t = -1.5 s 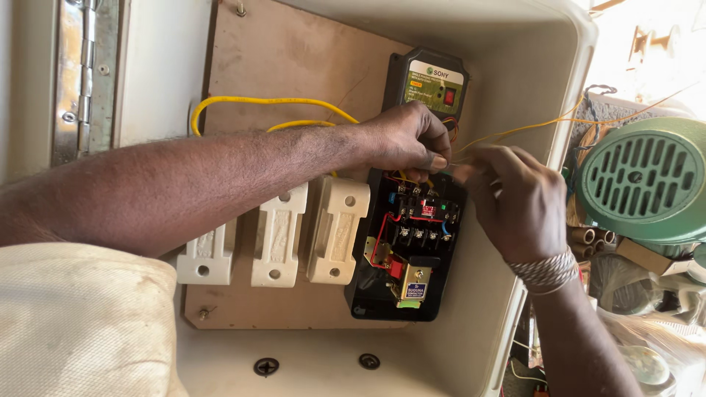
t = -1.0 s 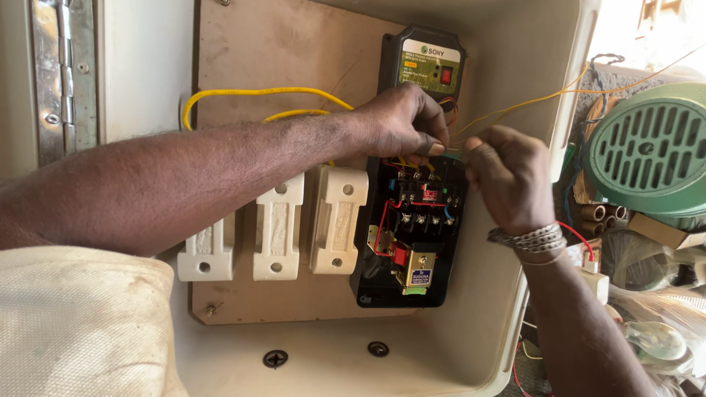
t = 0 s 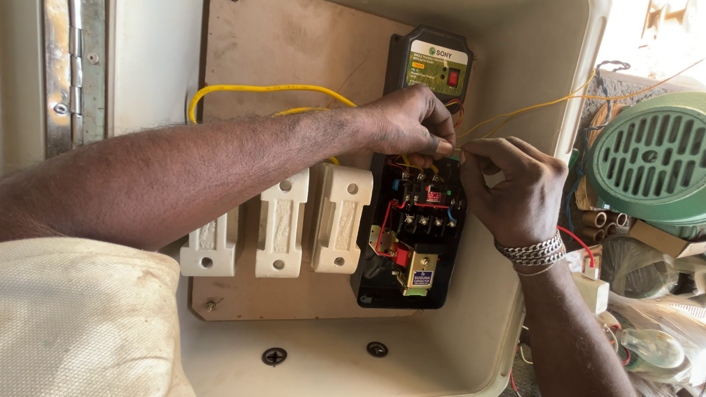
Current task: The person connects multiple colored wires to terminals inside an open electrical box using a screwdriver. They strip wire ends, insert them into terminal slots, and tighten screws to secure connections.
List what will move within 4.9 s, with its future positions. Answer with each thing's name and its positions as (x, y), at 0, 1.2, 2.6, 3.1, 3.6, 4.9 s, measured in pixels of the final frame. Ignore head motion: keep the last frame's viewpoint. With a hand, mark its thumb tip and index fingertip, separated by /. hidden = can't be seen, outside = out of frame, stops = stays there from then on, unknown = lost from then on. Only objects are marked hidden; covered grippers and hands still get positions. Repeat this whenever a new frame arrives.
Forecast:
red-handled screwdriver with yellow shaft: hidden hidden hidden (552, 219) (622, 194) (546, 210)
left hand: (448, 150)/(444, 150) (445, 155)/(444, 152) (445, 162)/(429, 161) (428, 163)/(408, 162) (431, 167)/(412, 164) (440, 168)/(416, 165)
right hand: (468, 153)/(470, 148) (462, 151)/(461, 155) (590, 181)/(597, 175) (547, 207)/(556, 196) (549, 168)/(578, 161) (583, 240)/(612, 190)

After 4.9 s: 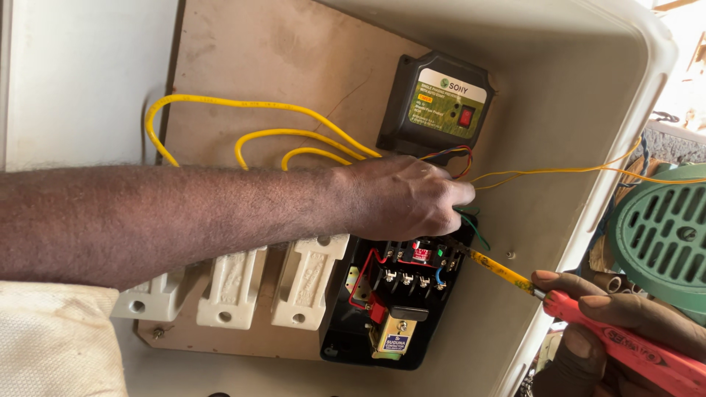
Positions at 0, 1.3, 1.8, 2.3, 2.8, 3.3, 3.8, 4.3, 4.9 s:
red-handled screwdriver with yellow shaft: (563, 305) (531, 308) (545, 309) (560, 295) (554, 298) (558, 294) (559, 289) (565, 289) (569, 281)
left hand: (443, 228)/(415, 220) (437, 225)/(413, 219) (436, 227)/(406, 218) (457, 220)/(427, 212) (446, 226)/(421, 218) (452, 227)/(427, 222) (457, 213)/(434, 210) (444, 208)/(433, 214) (465, 211)/(440, 212)
right hand: (602, 358)/(654, 305) (650, 390)/(629, 355) (660, 306)/(578, 297) (658, 361)/(627, 289) (642, 368)/(623, 299) (624, 358)/(616, 295) (611, 352)/(613, 302) (626, 340)/(615, 280) (630, 347)/(638, 306)

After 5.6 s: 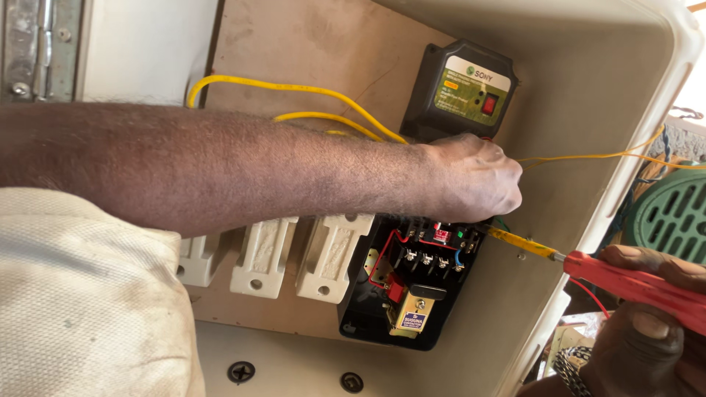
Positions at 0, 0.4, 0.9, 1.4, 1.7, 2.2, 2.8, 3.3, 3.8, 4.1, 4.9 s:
red-handled screwdriver with yellow shaft: (585, 267) (586, 269) (585, 263) (586, 271) (584, 270) (584, 271) (579, 296) (582, 289) (590, 290) (586, 282) (575, 287)
left hand: (481, 193)/(472, 195) (484, 210)/(471, 203) (478, 202)/(460, 198) (486, 203)/(467, 201) (477, 200)/(474, 201) (482, 197)/(470, 195) (443, 194)/(452, 199) (440, 187)/(445, 201) (447, 187)/(449, 202) stops
right hand: (644, 322)/(654, 285) (642, 326)/(652, 292) (657, 321)/(653, 276) (659, 318)/(665, 272) (646, 304)/(669, 259) (617, 295)/(637, 267) (605, 316)/(628, 291) (609, 303)/(656, 264) outside/(646, 295) (614, 310)/(691, 317) (592, 334)/(641, 330)

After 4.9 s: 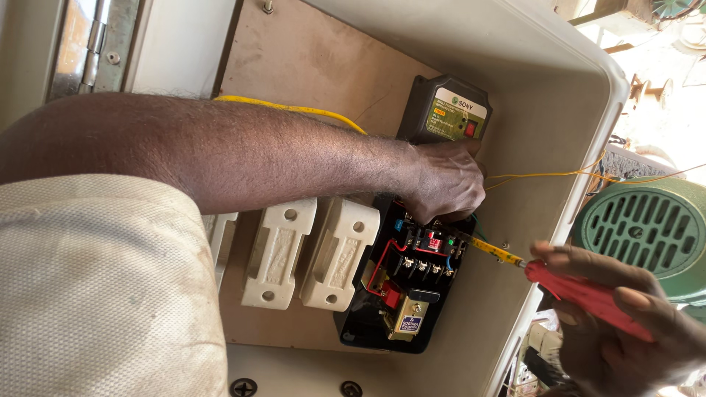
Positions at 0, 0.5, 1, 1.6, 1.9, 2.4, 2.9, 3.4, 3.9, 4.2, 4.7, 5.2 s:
red-handled screwdriver with yellow shaft: (546, 276) (542, 271) (546, 283) (551, 272) (549, 272) (547, 271) (545, 277) (664, 339) hidden hidden hidden hidden
thin green wire: (483, 227) (483, 227) (483, 227) (483, 227) (483, 227) (483, 227) (483, 227) (483, 227) (483, 227) (483, 227) (440, 201) (444, 204)
left hand: (430, 204)/(432, 212) (426, 203)/(431, 209) (427, 205)/(431, 212) (431, 207)/(437, 214) (428, 202)/(432, 211) (428, 204)/(435, 215) (431, 204)/(441, 206) (447, 210)/(457, 205) (466, 184)/(477, 190) (430, 166)/(441, 180) (416, 168)/(432, 166) (415, 169)/(423, 162)
right hand: (561, 314)/(599, 303) (608, 302)/(631, 275) (559, 284)/(640, 298) (564, 290)/(644, 292) (567, 279)/(658, 300) (573, 301)/(655, 275) (543, 276)/(624, 297) (558, 259)/(594, 249) (527, 253)/(544, 240) (621, 266)/(643, 253) (444, 244)/(444, 206) (450, 240)/(452, 200)

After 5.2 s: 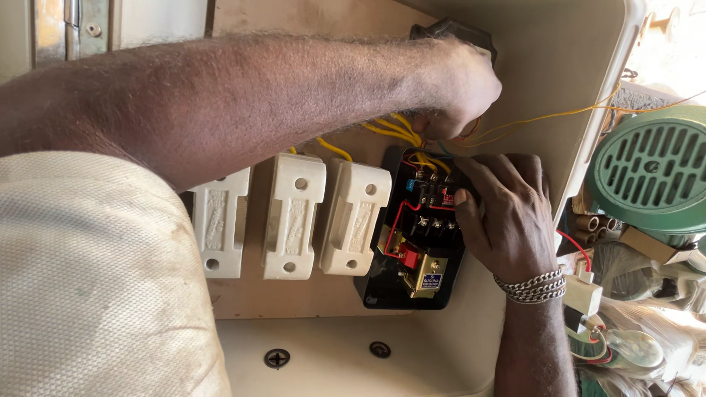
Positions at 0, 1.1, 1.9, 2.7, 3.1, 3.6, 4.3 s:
left hand: (419, 129)/(427, 121) (418, 138)/(424, 120) (418, 116)/(441, 95) (434, 122)/(444, 109) (425, 128)/(437, 109) (419, 127)/(435, 102) (434, 108)/(450, 109)
right hand: (461, 196)/(461, 154) (431, 194)/(436, 159) (437, 197)/(440, 160) (449, 193)/(441, 160) stops

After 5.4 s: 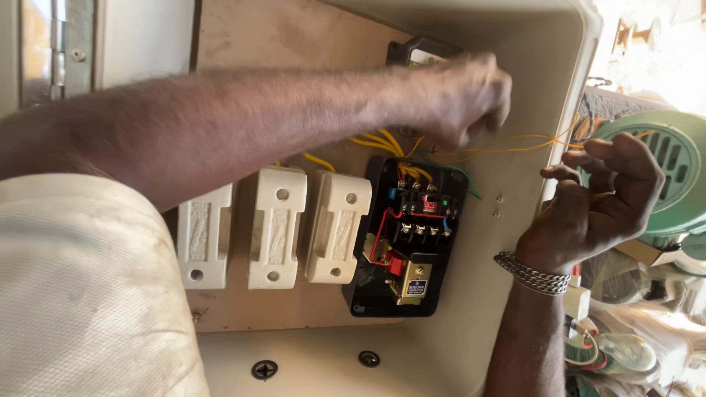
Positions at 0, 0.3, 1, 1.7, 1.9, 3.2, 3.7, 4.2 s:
pair of thin yellow wires: (535, 141) (554, 155) (477, 200) (477, 200) (477, 200) (424, 44) (551, 152) (539, 130)
thin green wire: (461, 171) (461, 171) (460, 104) (521, 102) (483, 100) (523, 168) stops
left hand: (460, 135)/(479, 130) (433, 165)/(459, 155) (494, 70)/(491, 75) (542, 108)/(541, 99) (496, 82)/(504, 45) (432, 19)/(428, 27) (510, 123)/(525, 128) (433, 137)/(439, 140)
right hand: (573, 181)/(615, 147) (566, 176)/(583, 139) (549, 166)/(556, 140) (482, 128)/(504, 90) (501, 105)/(504, 90) (584, 116)/outside (616, 130)/(650, 25) outside

